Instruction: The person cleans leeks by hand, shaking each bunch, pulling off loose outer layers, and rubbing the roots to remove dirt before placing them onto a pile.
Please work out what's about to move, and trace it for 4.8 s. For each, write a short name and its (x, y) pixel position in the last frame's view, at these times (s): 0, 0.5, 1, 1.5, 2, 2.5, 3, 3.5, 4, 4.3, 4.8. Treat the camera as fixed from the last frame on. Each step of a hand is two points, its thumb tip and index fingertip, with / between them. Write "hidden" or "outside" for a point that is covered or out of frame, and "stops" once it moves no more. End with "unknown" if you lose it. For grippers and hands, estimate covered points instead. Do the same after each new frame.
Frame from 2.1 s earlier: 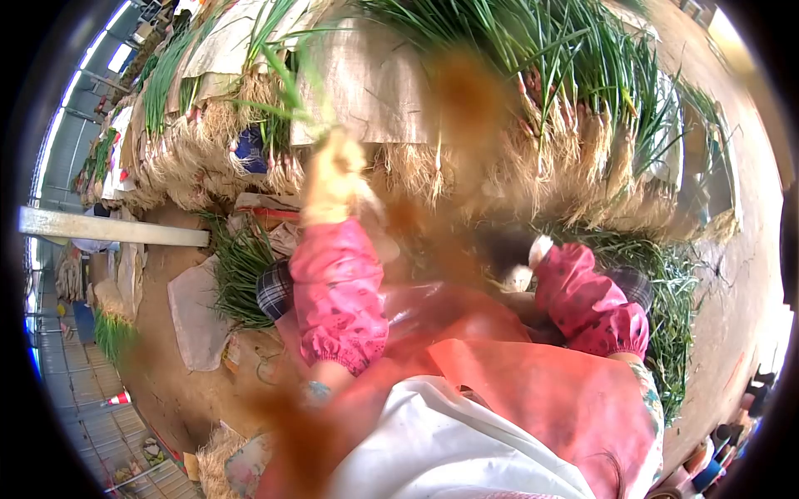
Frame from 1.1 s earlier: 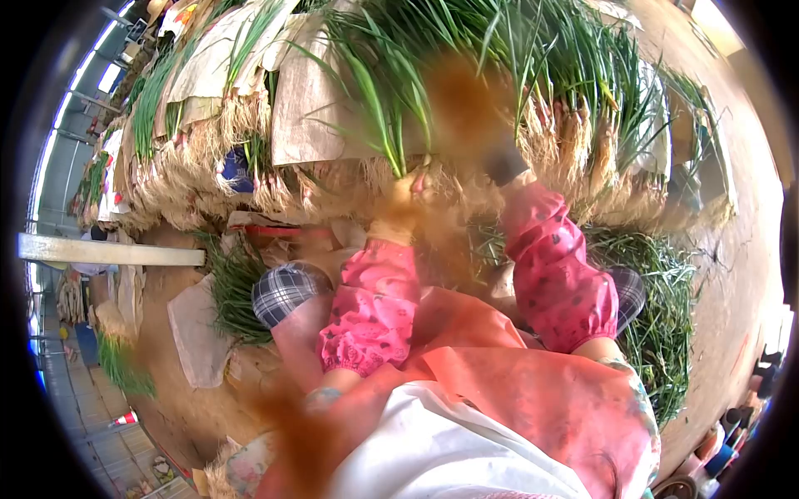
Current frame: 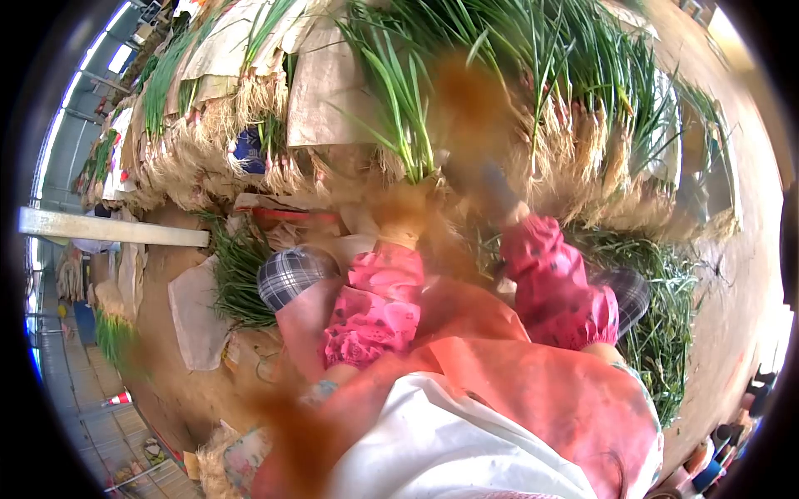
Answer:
bunch of green leeks: (407, 140) (397, 132) (400, 153) (405, 153) (361, 141) (416, 115) (397, 100) (450, 61) (440, 59) (414, 102) (386, 110)
left hand: (429, 180)/(431, 180) (425, 181)/(431, 184) (405, 188)/(423, 194) (408, 195)/(414, 213) (336, 183)/(364, 211) (474, 150)/(475, 152) (445, 121)/(455, 123) (495, 82)/(489, 91) (483, 78)/(476, 84) (448, 131)/(445, 131) (425, 133)/(424, 142)
right hand: (444, 159)/(441, 166) (399, 178)/(393, 175) (439, 178)/(435, 180) (424, 181)/(414, 175) (444, 177)/(441, 173) (472, 124)/(476, 123) (489, 111)/(483, 103) (592, 89)/(584, 80) (651, 86)/(644, 78) (584, 208)/(577, 208) (523, 188)/(524, 178)

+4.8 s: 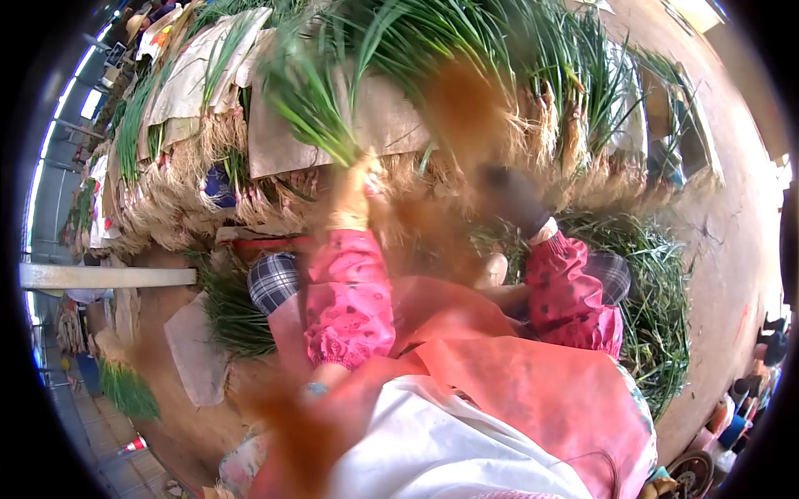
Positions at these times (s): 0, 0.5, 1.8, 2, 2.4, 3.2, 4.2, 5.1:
bunch of green leeks: (331, 131) (389, 131) (354, 109) (394, 80) (390, 94) (376, 114) (305, 99) (393, 87)
left hand: (371, 147)/(371, 156) (433, 163)/(429, 165) (409, 122)/(406, 119) (447, 103)/(444, 104) (435, 120)/(437, 123) (430, 147)/(432, 147) (326, 119)/(338, 110) (430, 107)/(434, 114)
right hand: (474, 184)/(475, 174) (456, 143)/(456, 134) (457, 89)/(461, 82) (448, 87)/(455, 85) (425, 87)/(430, 82) (418, 124)/(426, 120) (448, 217)/(447, 218) (496, 78)/(500, 74)

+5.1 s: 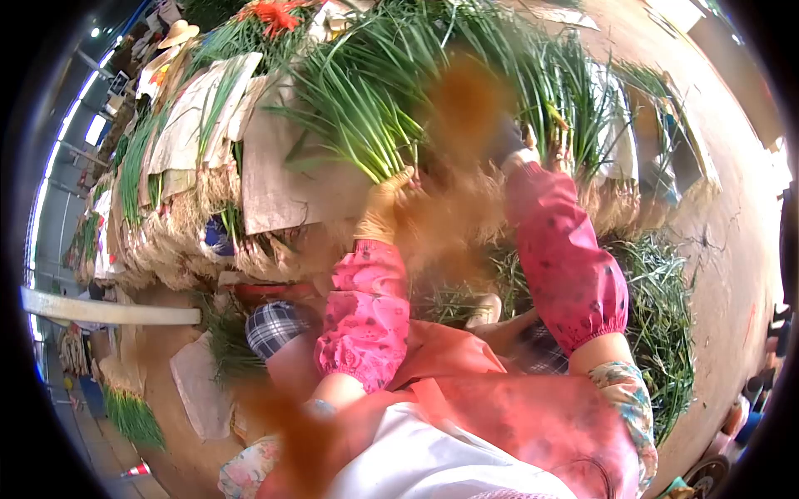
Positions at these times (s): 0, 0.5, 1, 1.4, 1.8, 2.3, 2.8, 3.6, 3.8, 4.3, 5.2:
bunch of green leeks: (372, 147) (364, 181) (353, 193) (349, 198) (339, 200) (342, 197) (312, 216) (325, 221) (339, 233) (356, 216) (320, 222)
left hand: (409, 166)/(414, 172) (393, 204)/(399, 202) (397, 218)/(402, 217) (377, 227)/(395, 218) (372, 229)/(379, 223) (371, 218)/(381, 218) (332, 247)/(347, 229) (351, 251)/(355, 225) (375, 265)/(378, 243) (398, 250)/(402, 247) (345, 250)/(356, 243)
right hand: (477, 123)/(481, 118) (398, 170)/(402, 172) (398, 156)/(403, 155) (428, 143)/(430, 140) (429, 137)/(433, 132) (395, 176)/(390, 175) (437, 278)/(441, 268) (449, 203)/(441, 198) (421, 214)/(412, 214) (408, 219)/(409, 221) (460, 296)/(458, 286)

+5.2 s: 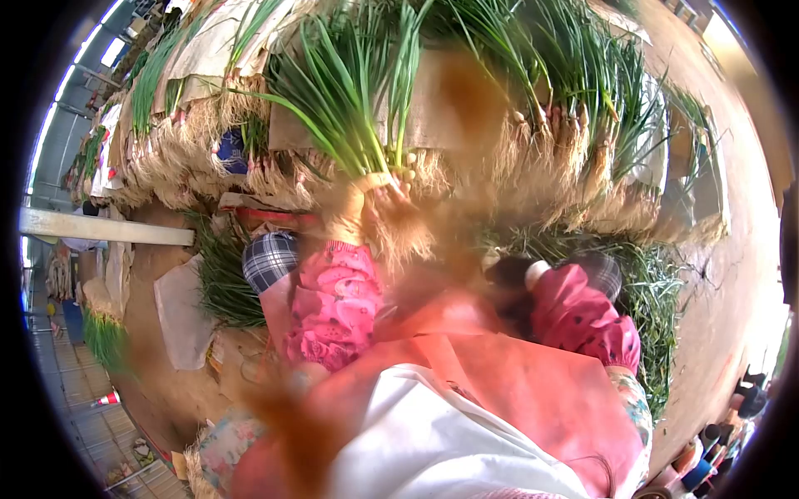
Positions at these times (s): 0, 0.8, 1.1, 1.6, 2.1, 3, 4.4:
bunch of green leeks: (362, 143) (392, 142) (412, 136) (384, 103) (410, 110) (408, 113) (375, 123)
left hand: (384, 178)/(395, 173) (411, 198)/(420, 199) (414, 203)/(422, 196) (427, 139)/(430, 140) (440, 155)/(443, 149) (447, 161)/(450, 144) (407, 169)/(411, 174)
right hand: (482, 253)/(482, 243) (432, 190)/(427, 180) (442, 179)/(446, 175) (488, 64)/(500, 62) (483, 83)/(485, 90) (510, 88)/(512, 86) (530, 70)/(527, 73)

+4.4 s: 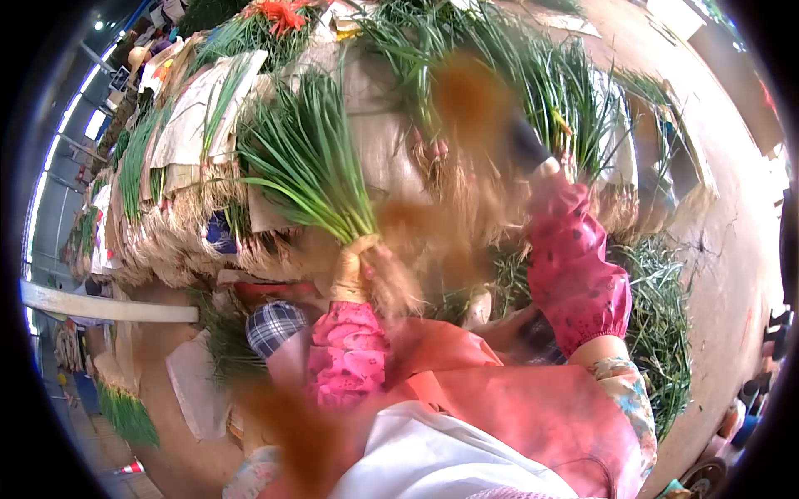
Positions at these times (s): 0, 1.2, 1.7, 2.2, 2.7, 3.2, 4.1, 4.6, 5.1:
bunch of green leeks: (337, 200) (383, 186) (305, 183) (380, 198) (310, 222) (330, 208) (271, 177) (341, 192) (339, 199)
left hand: (373, 237)/(378, 240) (427, 224)/(432, 227) (341, 205)/(351, 191) (417, 230)/(427, 216) (337, 251)/(351, 217) (377, 248)/(383, 246) (300, 183)/(313, 165) (371, 218)/(380, 209) (378, 231)/(383, 216)
right hand: (467, 115)/(467, 118) (434, 196)/(436, 190) (472, 115)/(483, 119) (456, 153)/(451, 160) (433, 211)/(432, 197) (376, 214)/(376, 197) (428, 190)/(430, 184) (400, 199)/(409, 196) (404, 186)/(399, 187)

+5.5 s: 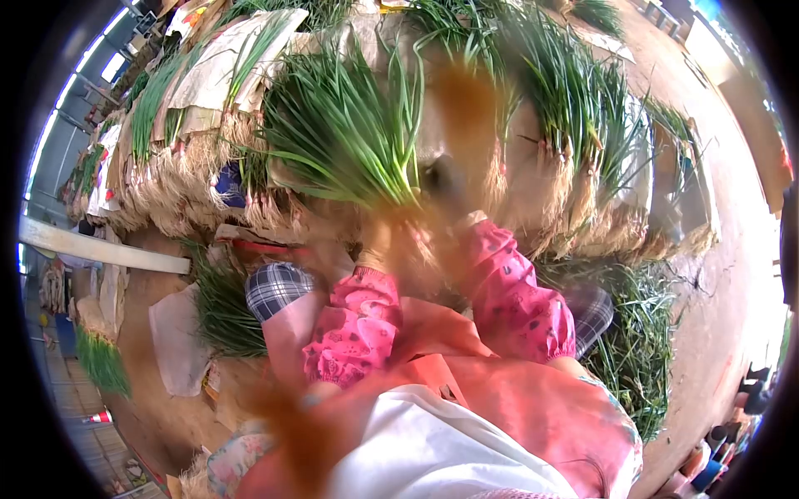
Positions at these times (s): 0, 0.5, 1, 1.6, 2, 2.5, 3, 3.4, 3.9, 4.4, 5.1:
bunch of green leeks: (377, 172) (364, 160) (389, 165) (397, 181) (359, 188) (382, 180) (402, 179) (396, 186) (393, 192) (383, 198) (382, 196)
left hand: (405, 211)/(414, 194) (388, 189)/(404, 181) (424, 206)/(436, 193) (426, 225)/(440, 208) (378, 225)/(392, 200) (414, 220)/(426, 200) (432, 219)/(444, 220) (421, 231)/(432, 225) (431, 240)/(446, 236) (393, 234)/(412, 229) (442, 227)/(447, 218)
right hand: (437, 158)/(432, 164) (486, 108)/(498, 103) (538, 130)/(536, 131) (465, 177)/(459, 176) (497, 248)/(493, 243) (535, 107)/(535, 107) (502, 153)/(503, 154) (453, 181)/(451, 176) (454, 159)/(452, 154) (507, 229)/(504, 229) (443, 185)/(439, 174)

